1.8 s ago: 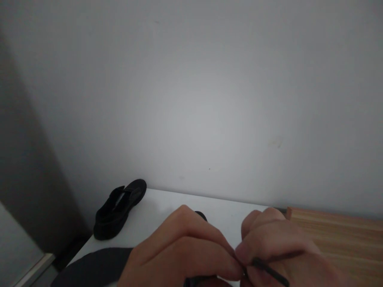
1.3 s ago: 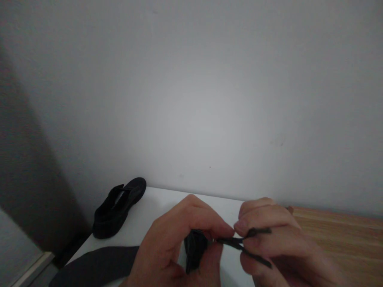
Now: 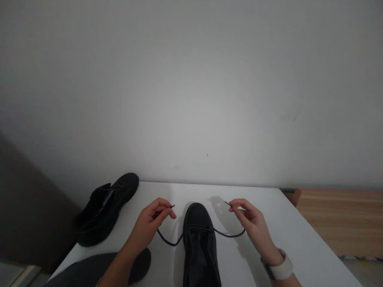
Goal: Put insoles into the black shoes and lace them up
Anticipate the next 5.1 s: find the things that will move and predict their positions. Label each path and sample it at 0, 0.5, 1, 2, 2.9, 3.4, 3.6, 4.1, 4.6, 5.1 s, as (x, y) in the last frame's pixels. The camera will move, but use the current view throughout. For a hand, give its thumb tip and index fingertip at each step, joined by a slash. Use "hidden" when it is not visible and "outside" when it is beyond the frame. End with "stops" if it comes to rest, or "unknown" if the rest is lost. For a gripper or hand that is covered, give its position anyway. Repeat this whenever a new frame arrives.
black lace-up shoe: (200, 246) (200, 246) (200, 246) (200, 246) (200, 246) (200, 246) (200, 246) (199, 236) (200, 245) (202, 258)
left hand: (170, 208)/(171, 208) (178, 230)/(181, 234) (178, 234)/(180, 240) (181, 235)/(183, 241) (184, 234)/(186, 241) (181, 236)/(196, 237) (189, 241)/(197, 240) (188, 245)/(198, 238) (188, 234)/(197, 231) (190, 234)/(197, 233)
right hand: (233, 207)/(232, 206) (222, 223)/(222, 229) (218, 234)/(217, 239) (217, 238)/(216, 243) (213, 237)/(215, 242) (213, 238)/(211, 243) (208, 252)/(202, 239) (211, 245)/(199, 236) (209, 239)/(197, 233) (214, 238)/(202, 230)

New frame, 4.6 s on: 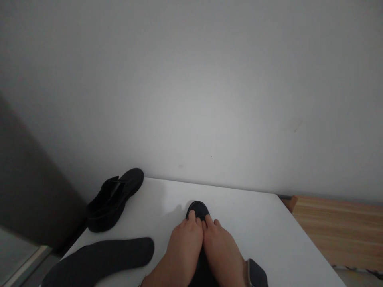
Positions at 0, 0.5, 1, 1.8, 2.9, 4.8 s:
black shoelace: hidden hidden (208, 236) (201, 229) (200, 237) (199, 240)
black lace-up shoe: (200, 239) (202, 250) (201, 253) (201, 253) (200, 251) (199, 254)
left hand: (190, 227)/(198, 226) (192, 227)/(198, 227) (197, 221)/(202, 229) (183, 251)/(177, 265) (179, 246)/(172, 282) outside
right hand: (209, 234)/(198, 228) (214, 233)/(203, 226) (224, 227)/(221, 233) (219, 254)/(220, 255) (233, 261)/outside unknown

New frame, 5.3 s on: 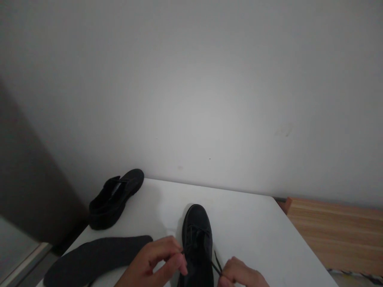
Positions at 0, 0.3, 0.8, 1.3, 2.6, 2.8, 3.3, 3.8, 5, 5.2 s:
black shoelace: (199, 243) (201, 245) (205, 249) (199, 227) (198, 229) stops

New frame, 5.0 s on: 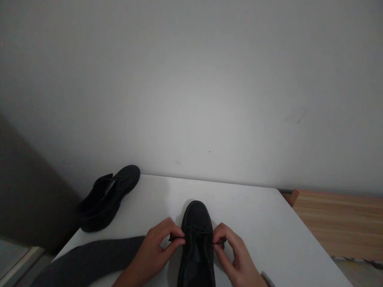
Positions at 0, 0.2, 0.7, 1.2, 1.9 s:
left hand: (183, 238)/(183, 240) (185, 239)/(184, 241) (187, 240)/(188, 242) (182, 245)/(191, 242) (189, 255)/(197, 251)
right hand: (217, 242)/(214, 247) (215, 243)/(214, 249) (213, 240)/(212, 248) (216, 256)/(210, 249) (213, 270)/(210, 250)

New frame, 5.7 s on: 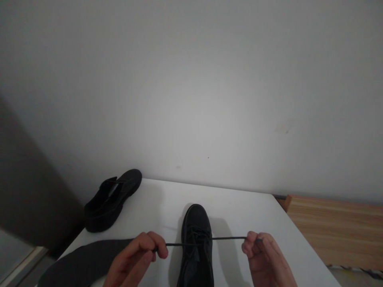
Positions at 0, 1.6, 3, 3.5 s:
left hand: (149, 248)/(153, 257) (180, 245)/(186, 251) (189, 256)/(196, 249) (195, 250)/(202, 256)
right hand: (264, 240)/(257, 244) (228, 253)/(227, 257) (213, 257)/(206, 250) (220, 257)/(210, 251)

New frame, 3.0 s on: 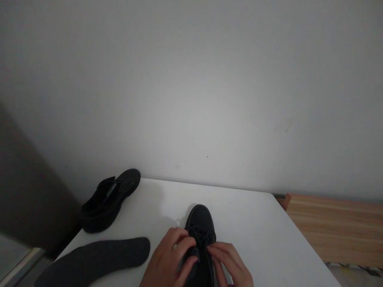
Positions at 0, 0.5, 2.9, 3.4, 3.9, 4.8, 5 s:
black shoelace: (202, 238) (204, 240) hidden (203, 245) (203, 245) (197, 213) (200, 224)
black lace-up shoe: (200, 246) (202, 246) (198, 238) stops
left hand: (189, 256)/(196, 249) (194, 250)/(202, 256) unknown

